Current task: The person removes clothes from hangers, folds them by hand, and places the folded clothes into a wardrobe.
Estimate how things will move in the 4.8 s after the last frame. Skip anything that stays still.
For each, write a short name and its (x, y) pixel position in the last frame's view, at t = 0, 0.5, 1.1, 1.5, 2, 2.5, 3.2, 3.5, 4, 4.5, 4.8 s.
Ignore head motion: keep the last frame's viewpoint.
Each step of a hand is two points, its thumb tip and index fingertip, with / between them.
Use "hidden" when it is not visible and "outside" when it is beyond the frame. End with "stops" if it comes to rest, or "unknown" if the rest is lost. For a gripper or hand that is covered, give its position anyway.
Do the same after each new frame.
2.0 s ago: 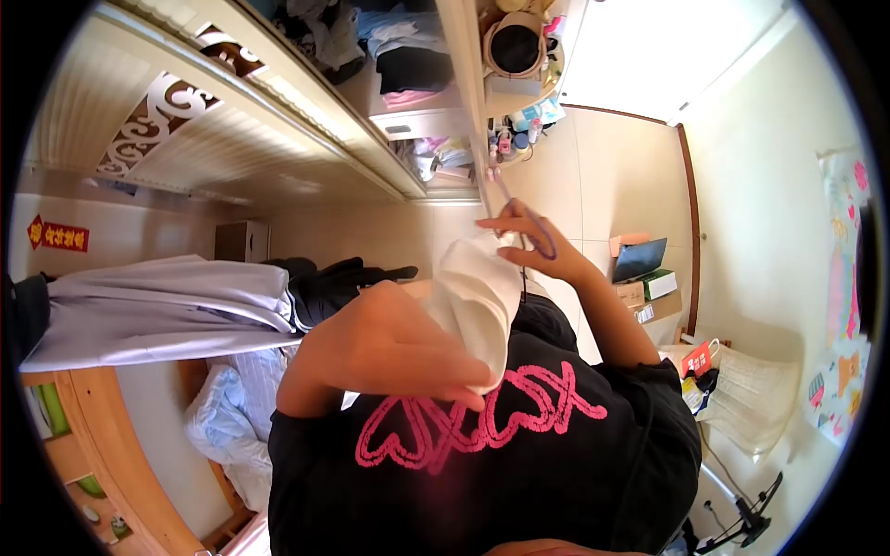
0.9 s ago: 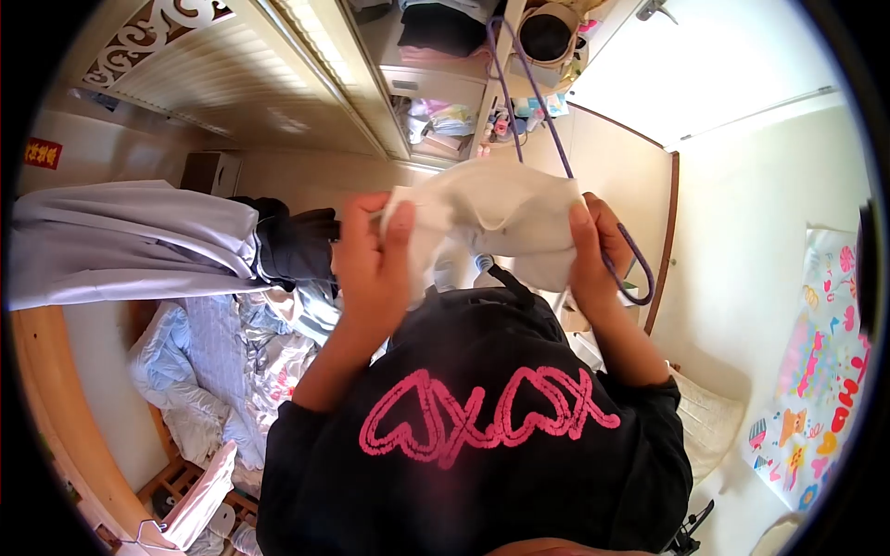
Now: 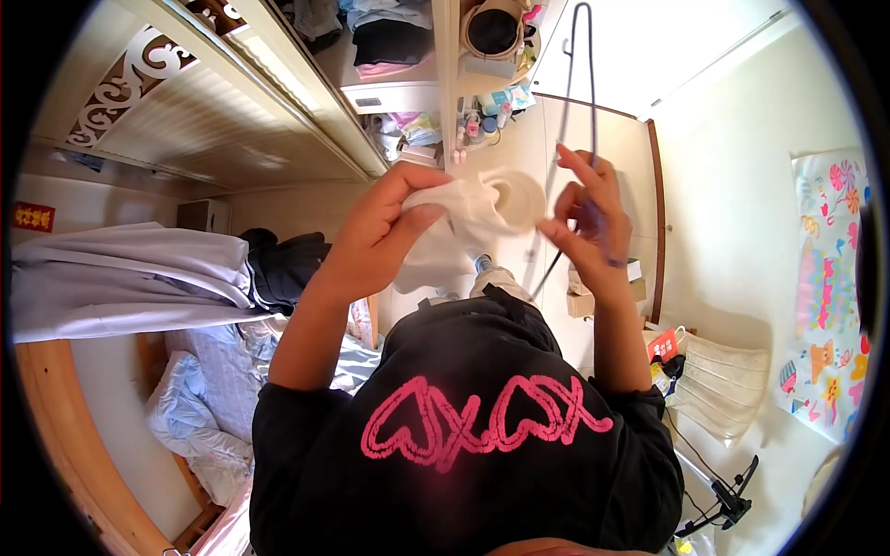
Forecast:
cream white garment: (476, 211) (426, 256) (375, 238) (383, 114) (349, 18) (335, 2) outside outside outside (237, 11) outside
purple wire hanger: (578, 160) (483, 165) (387, 164) (396, 52) outside outside outside outside outside outside outside
cream sliding wardrobe door: (271, 76) (271, 76) (271, 76) (217, 15) (171, 2) (144, 25) (132, 21) (153, 18) stops
left hand: (435, 213)/(444, 188) (390, 245)/(384, 206) (302, 219)/(296, 203) outside outside (206, 13)/(165, 21) (202, 11)/(151, 30) (359, 36)/(359, 28) outside outside outside
right hand: (541, 221)/(559, 152) (486, 235)/(482, 209) (474, 228)/(450, 201) (444, 102)/(438, 92) (379, 12)/(373, 13) outside outside outside outside outside outside

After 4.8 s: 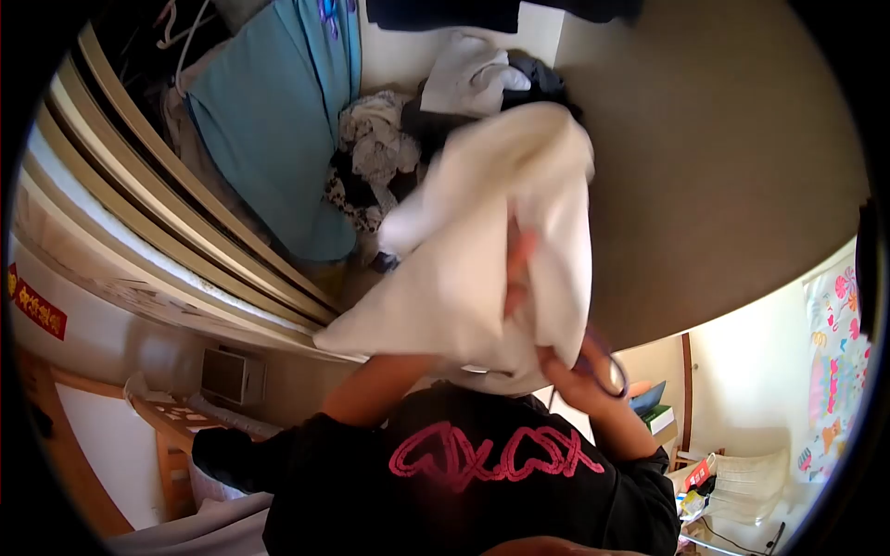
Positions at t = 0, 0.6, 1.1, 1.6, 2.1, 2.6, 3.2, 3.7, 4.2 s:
cream white garment: (480, 250) (495, 296) (497, 290) (469, 293) (485, 299) (464, 299) (450, 299) (460, 321) (462, 293)
purple wire hanger: (604, 364) (571, 313) (578, 321) (573, 327) (570, 320) (573, 321) (541, 340) (561, 302) (563, 295)
left hand: (515, 285)/(515, 234) (414, 305)/(450, 316) (439, 311)/(455, 306) (402, 285)/(432, 282) (418, 303)/(434, 301) (370, 308)/(412, 298) (415, 339)/(430, 314) (415, 297)/(417, 290) (401, 290)/(370, 263)
right hand: (542, 356)/(538, 328) (540, 307)/(529, 288) (551, 304)/(543, 292) (551, 303)/(542, 302) (549, 296)/(543, 299) (559, 296)/(544, 301) (516, 322)/(518, 330) (556, 287)/(546, 292) (575, 270)/(561, 266)

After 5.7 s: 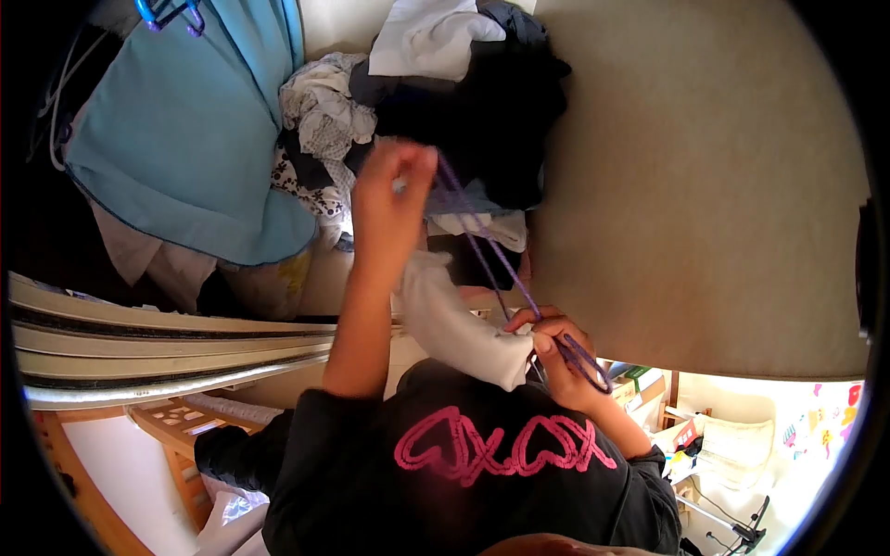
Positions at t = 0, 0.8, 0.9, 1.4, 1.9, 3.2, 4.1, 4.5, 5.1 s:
cream white garment: (459, 331) (516, 297) (516, 296) (515, 292) (504, 297) (458, 251) (459, 69) (453, 56) (453, 56)
purple wire hanger: (512, 285) (566, 256) (566, 256) (568, 252) (565, 253) (608, 263) (561, 264) (541, 260) (515, 302)
plain white folded garment: (431, 38) (385, 18) (408, 21) (473, 64) (383, 39) stops
bunch of blue and purple hangers: (170, 14) (170, 14) (170, 14) (170, 14) (170, 14) (170, 14) (170, 14) (170, 14) outside
left hand: (431, 159)/(423, 152) outside outside (492, 60)/(498, 34) (419, 49)/(423, 40) (419, 199)/(415, 168) (510, 60)/(503, 37) (197, 94)/(204, 63) unknown
right hand: (541, 339)/(533, 335) (589, 327)/(575, 329) (590, 327)/(576, 329) (586, 328)/(576, 330) (588, 328)/(580, 328) (614, 312)/(593, 288) (581, 320)/(585, 286) (564, 327)/(555, 311) (552, 351)/(547, 358)

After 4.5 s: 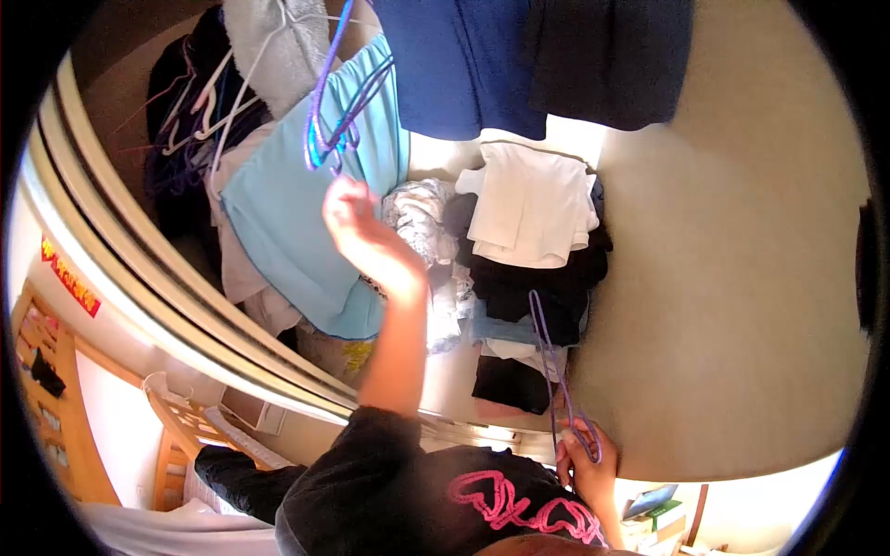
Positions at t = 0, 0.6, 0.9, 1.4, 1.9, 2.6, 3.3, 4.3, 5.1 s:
purple wire hanger: (559, 382) (530, 410) (529, 426) (526, 443) (478, 512) hidden hidden hidden hidden
bunch of blue and purple hangers: (341, 104) (381, 68) (376, 70) (340, 123) (432, 507) hidden hidden hidden outside
left hand: (344, 206)/(349, 183) (325, 41)/(359, 56) (399, 38)/(420, 52) (369, 201)/(399, 219) outside unknown
right hand: (567, 437)/(563, 425) (553, 455)/(547, 461) (547, 462)/(542, 468) (545, 469)/(536, 473) (474, 517)/(445, 496) unknown

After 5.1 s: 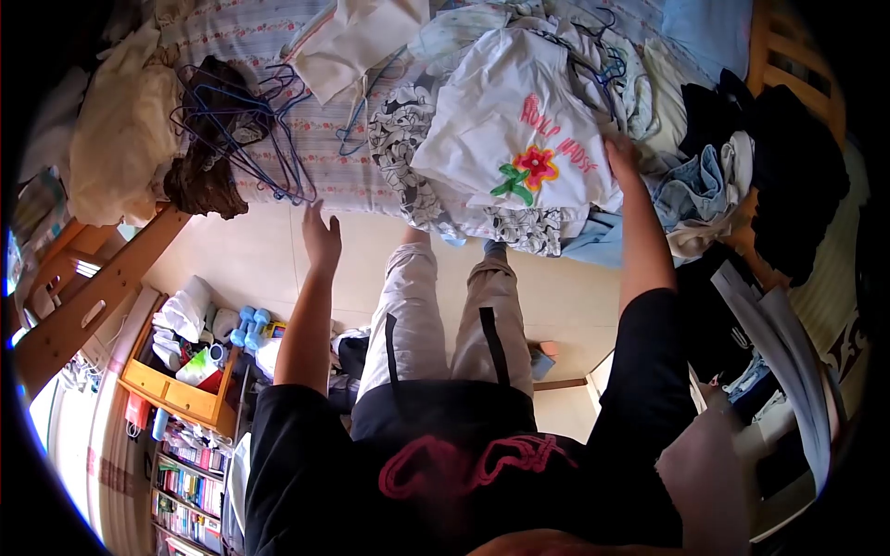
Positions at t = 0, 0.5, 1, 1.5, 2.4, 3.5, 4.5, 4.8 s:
white shirt with flower print: (517, 125) (514, 135) (444, 373) (469, 516) (243, 482) (235, 466) (180, 463) (190, 475)
purple wire hanger: (601, 72) (605, 149) (494, 457) (512, 540) outside (228, 320) hidden hidden
left hand: (333, 218)/(321, 200) (371, 254)/(364, 238) (388, 450)/(381, 457) outside outside/(243, 555) (225, 537)/(221, 533) outside (161, 550)/(152, 530)
right hand: (604, 139)/(618, 136) (610, 192)/(618, 207) (533, 448)/(545, 447) outside/(529, 547) outside (172, 401)/(179, 374) (198, 500)/(187, 497) outside

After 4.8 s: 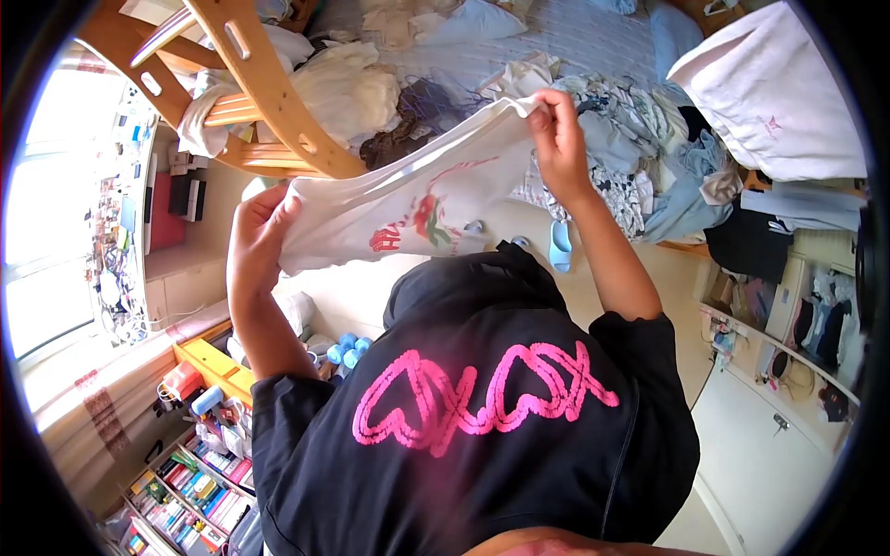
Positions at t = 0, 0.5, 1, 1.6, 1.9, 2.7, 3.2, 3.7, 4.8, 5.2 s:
white shirt with flower print: (410, 202) (639, 407) (695, 255) (753, 325) (778, 376) (725, 465) (759, 443) (780, 417) (785, 411) (786, 402)
left hand: (298, 197)/(309, 188) (479, 383)/(461, 395) (705, 191)/(700, 163) (730, 302)/(745, 285) (764, 368)/(774, 357) (742, 421)/(747, 417) (777, 393)/(775, 386) (769, 374)/(766, 372) (770, 382)/(775, 383) (788, 372)/(796, 364)
right hand: (532, 111)/(533, 97) (803, 312)/(809, 281) (765, 222)/(743, 166) (776, 347)/(781, 334) (785, 392)/(788, 391) (726, 491)/(738, 491) (748, 484)/(763, 475) (784, 444)/(796, 439) (790, 434)/(800, 431) (779, 436)/(789, 433)

